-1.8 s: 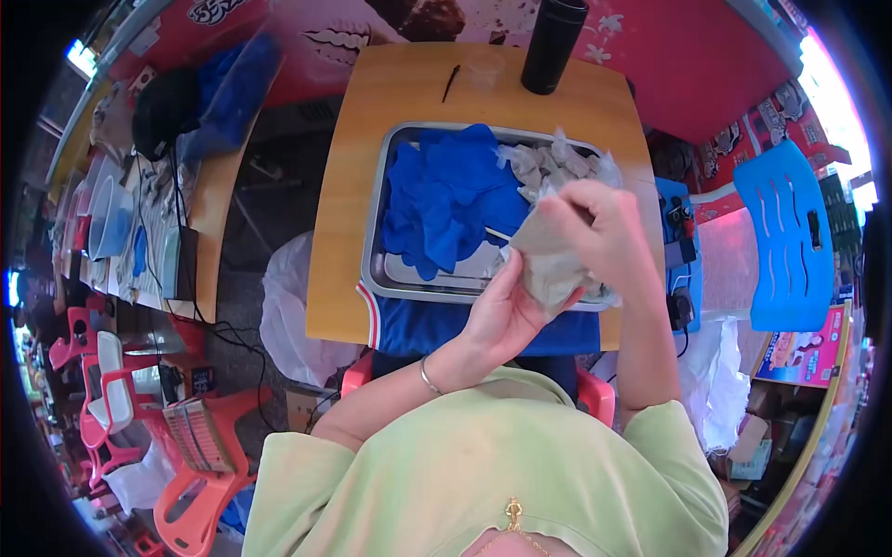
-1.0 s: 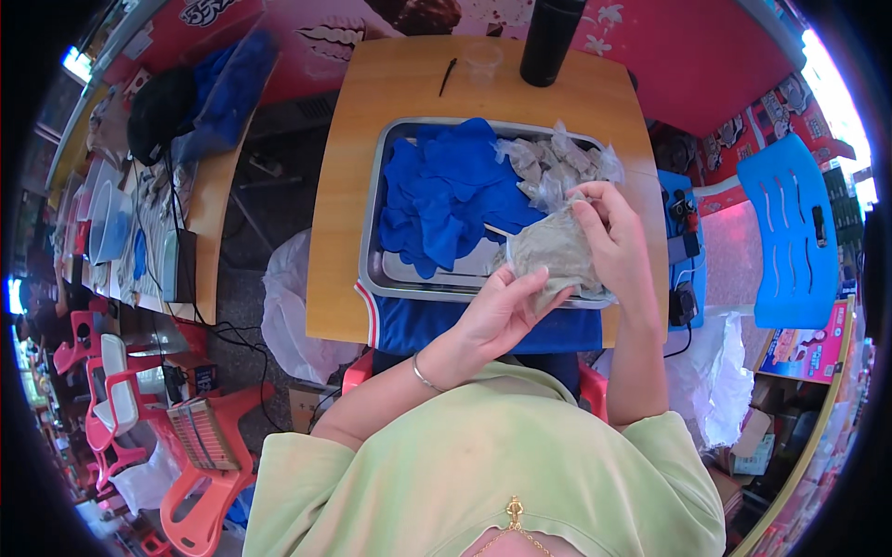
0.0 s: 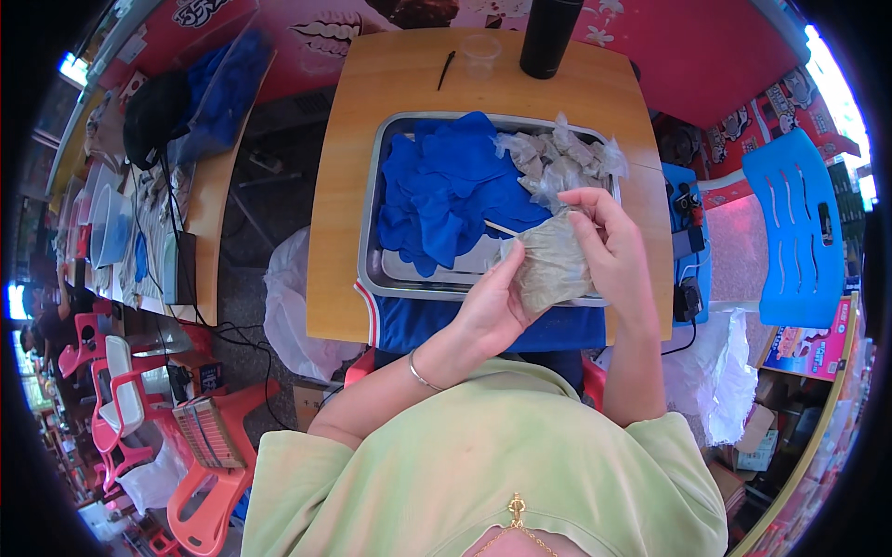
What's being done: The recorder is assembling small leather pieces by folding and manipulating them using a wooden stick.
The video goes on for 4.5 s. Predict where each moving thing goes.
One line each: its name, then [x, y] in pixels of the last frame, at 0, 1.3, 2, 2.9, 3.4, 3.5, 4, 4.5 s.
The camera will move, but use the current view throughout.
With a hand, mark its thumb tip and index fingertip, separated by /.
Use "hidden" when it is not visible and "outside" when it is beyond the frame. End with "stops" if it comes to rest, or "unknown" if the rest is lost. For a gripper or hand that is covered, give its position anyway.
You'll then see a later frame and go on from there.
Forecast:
grey-beige leather piece: [553, 262] [516, 287] [556, 272] [543, 273] [540, 277] [537, 278] [532, 270] [530, 273]
blue leather piece: hidden hidden [440, 247] [542, 234] [525, 231] [520, 228] [508, 222] [514, 223]
left hand: [527, 239]/[554, 238] [520, 255]/[525, 257] [442, 224]/[462, 209] [516, 252]/[517, 238] [512, 247]/[511, 240] [510, 248]/[507, 237] [511, 245]/[510, 241] [516, 248]/[515, 246]
right hand: [580, 212]/[572, 198] [518, 305]/[518, 238] [559, 277]/[552, 259] [550, 272]/[536, 254] [547, 276]/[541, 254] [546, 276]/[541, 252] [548, 270]/[536, 242] [544, 277]/[530, 247]

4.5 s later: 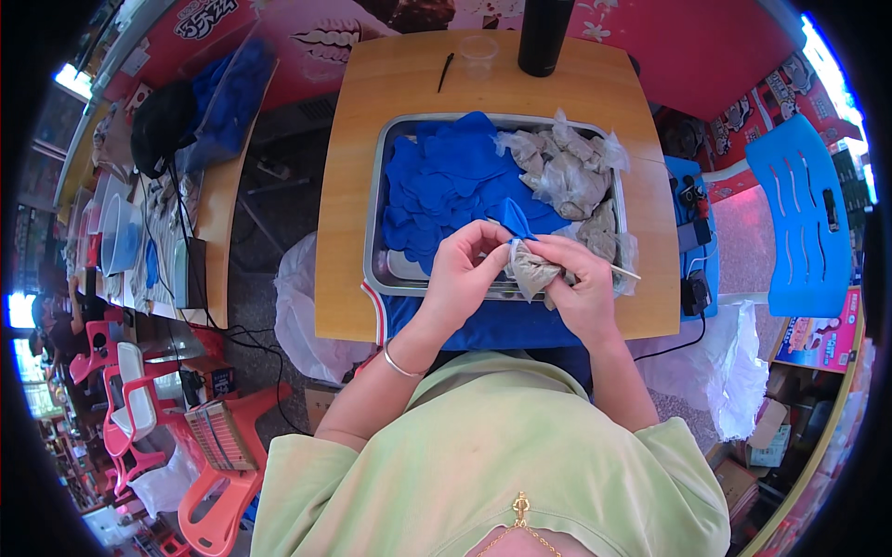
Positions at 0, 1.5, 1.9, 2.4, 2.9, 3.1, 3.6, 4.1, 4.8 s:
grey-beige leather piece: [532, 269] [541, 274] [538, 267] [552, 261] stops
left hand: [518, 245]/[516, 242] [530, 260]/[528, 245] [521, 246]/[517, 238] [519, 251]/[518, 240] [527, 262]/[522, 254] [529, 268]/[520, 250] [521, 250]/[517, 243] [519, 271]/[522, 249] [529, 263]/[517, 242]
right hand: [546, 272]/[531, 243] [552, 271]/[549, 256] [537, 281]/[535, 255] [534, 251]/[536, 236] [537, 246]/[541, 232] [538, 242]/[539, 233] [531, 252]/[535, 223] [539, 244]/[540, 225] [543, 258]/[540, 231]

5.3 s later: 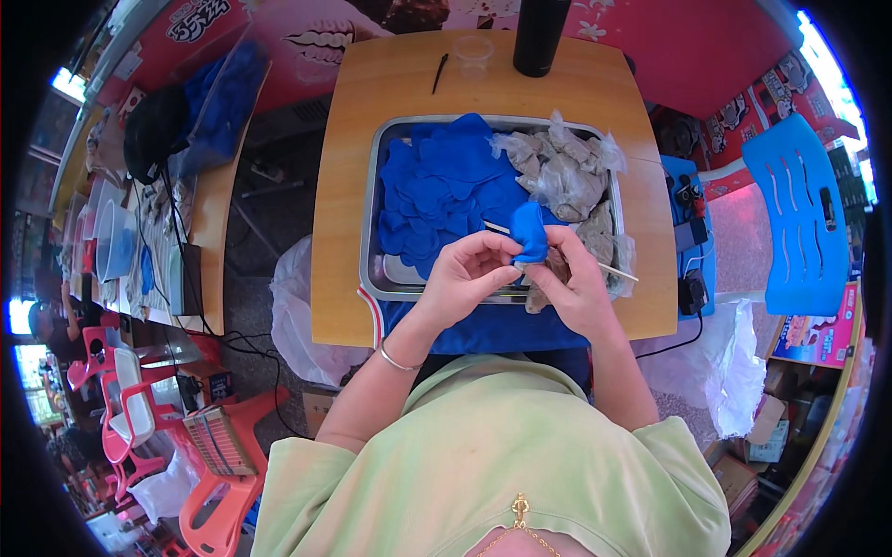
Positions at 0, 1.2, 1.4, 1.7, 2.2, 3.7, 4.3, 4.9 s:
grey-beige leather piece: [552, 265] [554, 254] [554, 249] [548, 252] [549, 253] [543, 246] [548, 258] [554, 257]
blue leather piece: [528, 233] [525, 226] [523, 226] [514, 232] [504, 240] [497, 230] [510, 231] [521, 235]
left hand: [520, 269]/[518, 250] [520, 259]/[516, 252] [524, 261]/[520, 255] [522, 259]/[514, 248] [523, 252]/[513, 227] [510, 229]/[518, 227] [521, 235]/[526, 235] [518, 244]/[525, 270]
right hand: [533, 265]/[534, 238] [533, 248]/[544, 212] [539, 239]/[551, 219] [528, 248]/[541, 233] [535, 250]/[540, 233] [529, 247]/[540, 224] [526, 251]/[543, 241] [539, 243]/[559, 238]

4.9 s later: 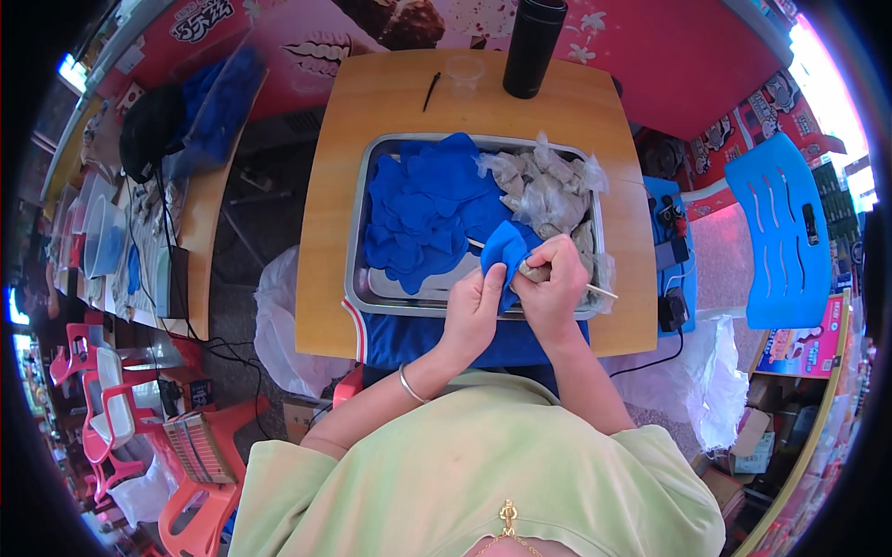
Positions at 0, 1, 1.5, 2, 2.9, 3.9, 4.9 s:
grey-beige leather piece: [535, 273] [533, 267] [512, 285] [523, 275] [524, 266] [526, 265] [504, 271]
blue leather piece: [503, 252] [503, 255] [488, 282] [502, 290] [509, 290] [506, 280] [500, 285]
left hand: [500, 260]/[506, 286] [519, 269]/[499, 232] [499, 258]/[509, 252] [499, 289]/[504, 267] [493, 273]/[487, 270] [505, 263]/[498, 260] [494, 272]/[491, 268]
right hand: [521, 259]/[541, 255] [515, 257]/[530, 234] [525, 295]/[506, 255] [528, 274]/[529, 261] [523, 280]/[526, 263] [525, 267]/[525, 247] [517, 281]/[520, 273]

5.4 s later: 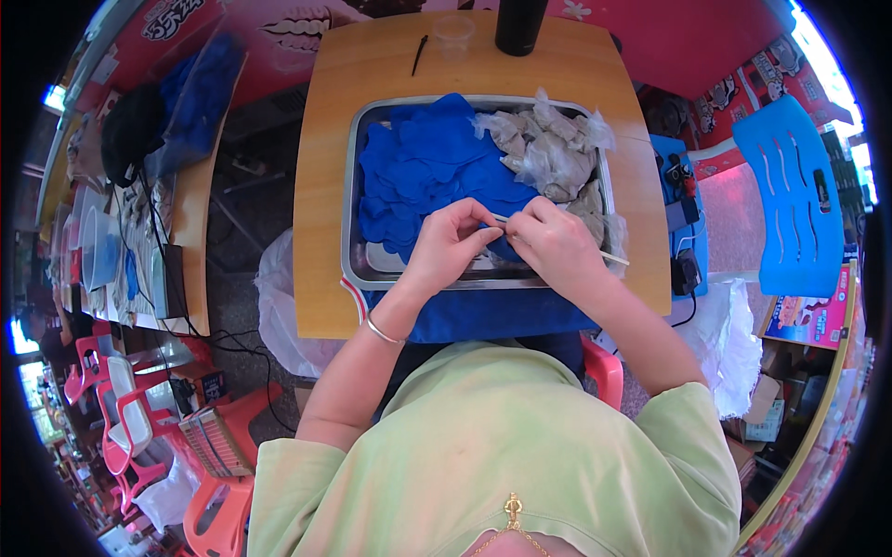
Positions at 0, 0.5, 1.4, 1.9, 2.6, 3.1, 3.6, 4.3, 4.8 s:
grey-beige leather piece: [519, 237] [528, 237] [535, 251] [524, 239] [526, 254] [530, 245] [546, 238] hidden hidden
blue leather piece: [503, 246] [509, 254] [515, 261] [509, 258] [509, 263] [506, 247] [508, 228] [501, 241] [500, 219]
left hand: [504, 231]/[499, 224] [502, 244]/[495, 237] [510, 249]/[511, 242] [511, 248]/[499, 242] [509, 256]/[502, 252] [513, 225]/[509, 214] [508, 227]/[500, 222] [499, 233]/[505, 230] [515, 226]/[509, 204]
right hand: [519, 238]/[522, 226] [537, 239]/[532, 223] [542, 254]/[537, 242] [534, 243]/[535, 232] [532, 254]/[534, 247] [525, 244]/[525, 234] [540, 240]/[538, 227] [526, 250]/[526, 236] [525, 226]/[522, 210]

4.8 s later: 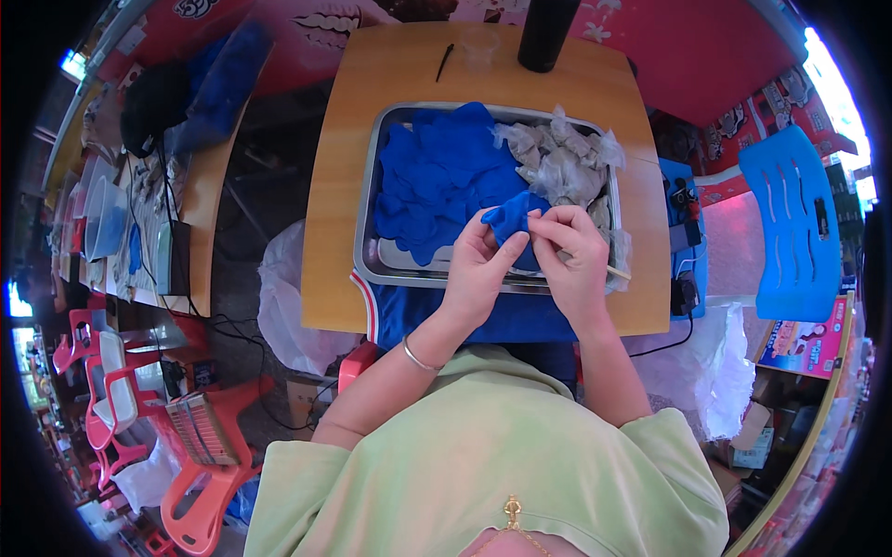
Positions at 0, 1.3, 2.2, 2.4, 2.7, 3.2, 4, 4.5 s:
grey-beige leather piece: hidden hidden hidden [529, 250] [527, 253] [521, 253] [521, 242] [510, 260]
blue leather piece: [514, 223] [508, 243] [503, 239] [502, 243] [508, 260] [521, 267] [521, 269] hidden
left hand: [528, 230]/[524, 209] [513, 247]/[518, 233] [509, 242]/[515, 235] [508, 248]/[515, 234] [511, 267]/[519, 245] [515, 255]/[517, 247] [509, 270]/[512, 261] [508, 273]/[510, 262]
right hand: [537, 231]/[536, 215] [538, 249]/[535, 238] [526, 242]/[533, 235] [522, 252]/[528, 238] [539, 267]/[539, 230] [542, 264]/[547, 250] [541, 262]/[546, 255] [535, 263]/[535, 257]

